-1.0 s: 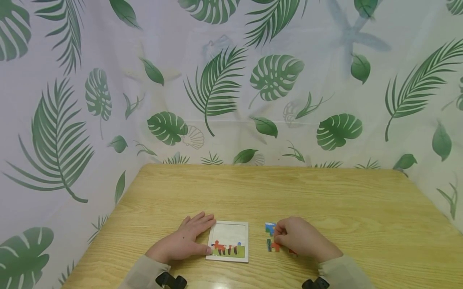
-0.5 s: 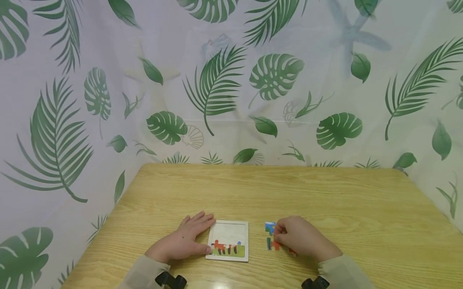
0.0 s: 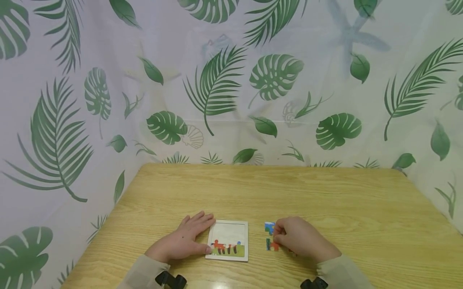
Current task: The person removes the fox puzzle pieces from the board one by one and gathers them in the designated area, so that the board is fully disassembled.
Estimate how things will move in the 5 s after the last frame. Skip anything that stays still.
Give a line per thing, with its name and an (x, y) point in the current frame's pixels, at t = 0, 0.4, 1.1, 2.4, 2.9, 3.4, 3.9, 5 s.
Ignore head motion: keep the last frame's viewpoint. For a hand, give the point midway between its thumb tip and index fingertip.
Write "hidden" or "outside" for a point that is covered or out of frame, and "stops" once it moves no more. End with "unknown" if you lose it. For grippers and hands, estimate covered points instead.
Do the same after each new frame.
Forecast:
right hand: (278, 231) (277, 230) (271, 229) (247, 233) (245, 238) stops

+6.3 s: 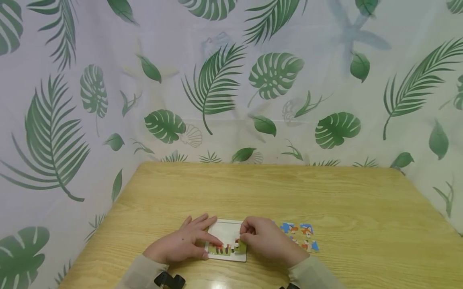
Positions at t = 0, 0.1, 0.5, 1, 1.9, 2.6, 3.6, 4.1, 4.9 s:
green corner puzzle piece with blue tab: (240, 246) (241, 247) (247, 240) (263, 240) (299, 255) (318, 265) (318, 267) stops
right hand: (247, 228) (249, 228) (254, 223) (268, 223) (299, 236) (317, 246) stops

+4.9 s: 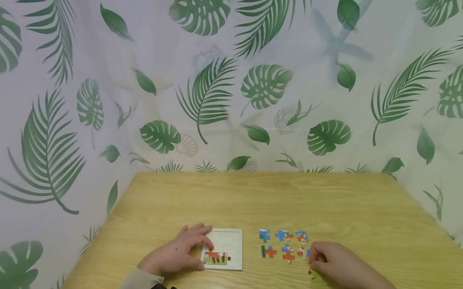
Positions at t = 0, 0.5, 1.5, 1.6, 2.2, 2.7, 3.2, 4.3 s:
left hand: (218, 249) (217, 249) (217, 248) (217, 249) (217, 236) stops
right hand: (310, 254) (307, 247) (259, 241) (256, 241) (245, 242) (237, 241) (235, 244) (232, 249)

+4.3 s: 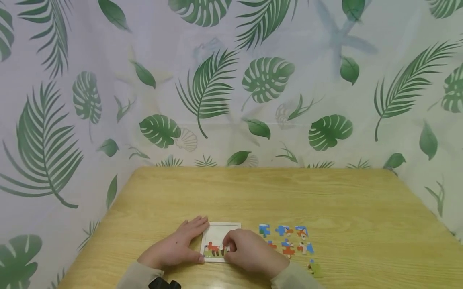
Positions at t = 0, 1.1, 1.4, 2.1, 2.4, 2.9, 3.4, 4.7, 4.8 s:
puzzle piece with dark fox legs: (221, 251) (219, 251) (219, 251) (224, 251) (227, 249) (232, 247) (245, 244) (288, 261) (289, 262)
right hand: (232, 244) (234, 241) (233, 240) (234, 238) (237, 235) (243, 233) (254, 230) (292, 245) (292, 246)

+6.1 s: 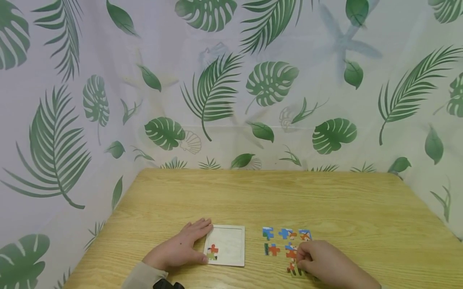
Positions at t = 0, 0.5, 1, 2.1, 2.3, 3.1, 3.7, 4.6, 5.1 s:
right hand: (299, 255) (299, 256) (299, 257) (280, 239) (270, 236) (228, 237) (223, 240) (223, 244) (224, 244)

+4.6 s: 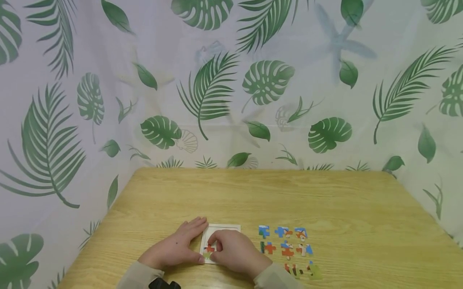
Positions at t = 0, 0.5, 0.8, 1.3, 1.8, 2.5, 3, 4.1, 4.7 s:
green and orange corner puzzle piece: (209, 253) (209, 252) (209, 252) (208, 252) (214, 251) (224, 250) (236, 253) (267, 262) (271, 269)
right hand: (220, 243) (220, 243) (220, 242) (219, 238) (223, 234) (232, 232) (244, 235) (269, 245) (272, 249)

